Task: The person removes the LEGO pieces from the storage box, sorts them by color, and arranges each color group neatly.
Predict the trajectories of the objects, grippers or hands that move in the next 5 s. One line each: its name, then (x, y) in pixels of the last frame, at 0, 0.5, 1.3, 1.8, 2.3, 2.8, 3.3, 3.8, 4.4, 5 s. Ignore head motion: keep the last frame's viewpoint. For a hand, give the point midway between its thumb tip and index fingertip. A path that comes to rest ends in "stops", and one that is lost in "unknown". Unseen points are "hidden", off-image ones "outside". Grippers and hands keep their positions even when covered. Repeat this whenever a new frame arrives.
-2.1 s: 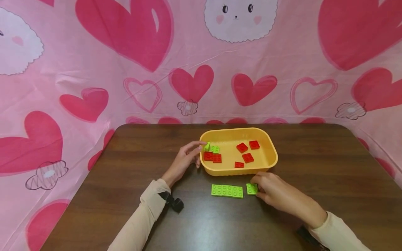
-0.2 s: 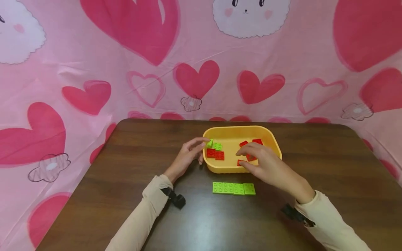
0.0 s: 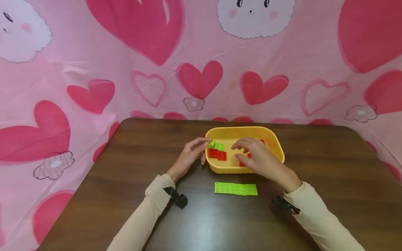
green square LEGO brick: (220, 146) (220, 146) (225, 147) (228, 149) (241, 148) (249, 164) (260, 177) (260, 180) (260, 188) (258, 189)
right hand: (234, 155) (223, 147) (227, 150) (228, 152) (241, 153) (250, 171) (264, 185) (261, 186) (264, 194) (262, 194)

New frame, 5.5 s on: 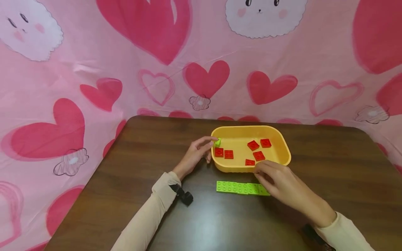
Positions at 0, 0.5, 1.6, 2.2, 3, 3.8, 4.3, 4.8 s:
green square LEGO brick: (217, 143) (217, 143) (225, 146) (235, 146) (245, 155) (265, 173) (278, 185) (275, 191)
right hand: (255, 179) (224, 147) (225, 151) (236, 152) (246, 160) (266, 180) (280, 191) (276, 197)

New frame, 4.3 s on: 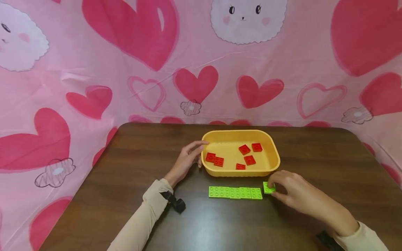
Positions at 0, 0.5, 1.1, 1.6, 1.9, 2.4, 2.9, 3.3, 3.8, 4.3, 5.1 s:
red square LEGO brick: (241, 167) (241, 167) (241, 167) (241, 167) (241, 167) (241, 167) (240, 166) (240, 167) (242, 168) (236, 171) (227, 184)
right hand: (271, 193) (268, 199) (268, 196) (265, 184) (256, 172) (238, 167) (238, 168) (240, 171) (244, 170) (233, 176) (223, 192)

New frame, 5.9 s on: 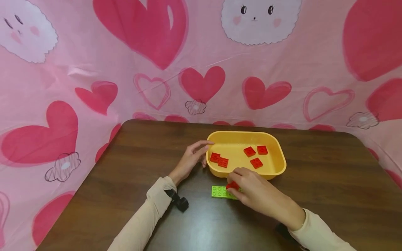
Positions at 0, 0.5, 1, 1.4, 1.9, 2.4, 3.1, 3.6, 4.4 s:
red square LEGO brick: (232, 186) (216, 205) (215, 207) (214, 207) (216, 203) stops
right hand: (228, 192) (215, 209) (217, 212) (218, 215) (218, 206) (248, 164) (259, 158) (256, 154) (256, 162)

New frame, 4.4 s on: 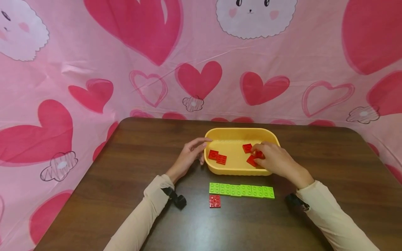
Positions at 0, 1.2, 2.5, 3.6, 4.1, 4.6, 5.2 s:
red square LEGO brick: (259, 155) (259, 157) (243, 177) (246, 178) (236, 201) (232, 211) (230, 207)
right hand: (254, 159) (253, 162) (237, 186) (238, 183) (227, 206) (227, 214) (231, 213)

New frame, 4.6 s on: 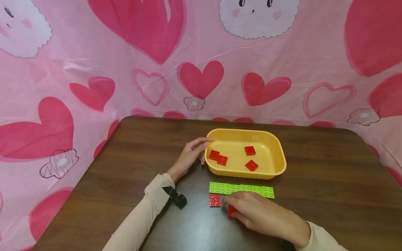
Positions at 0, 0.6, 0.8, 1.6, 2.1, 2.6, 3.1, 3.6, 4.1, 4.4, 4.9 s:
red square LEGO brick: (232, 211) (230, 207) (229, 202) (223, 199) stops
red square LEGO brick: (252, 165) (252, 165) (252, 165) (252, 165) (252, 164) (254, 164) (251, 162) (241, 193) (237, 204) (237, 204) (234, 200)
right hand: (227, 214) (231, 213) (232, 207) (245, 176) (250, 164) (251, 167) (248, 169) (237, 200) (235, 211) (237, 210) (238, 210)

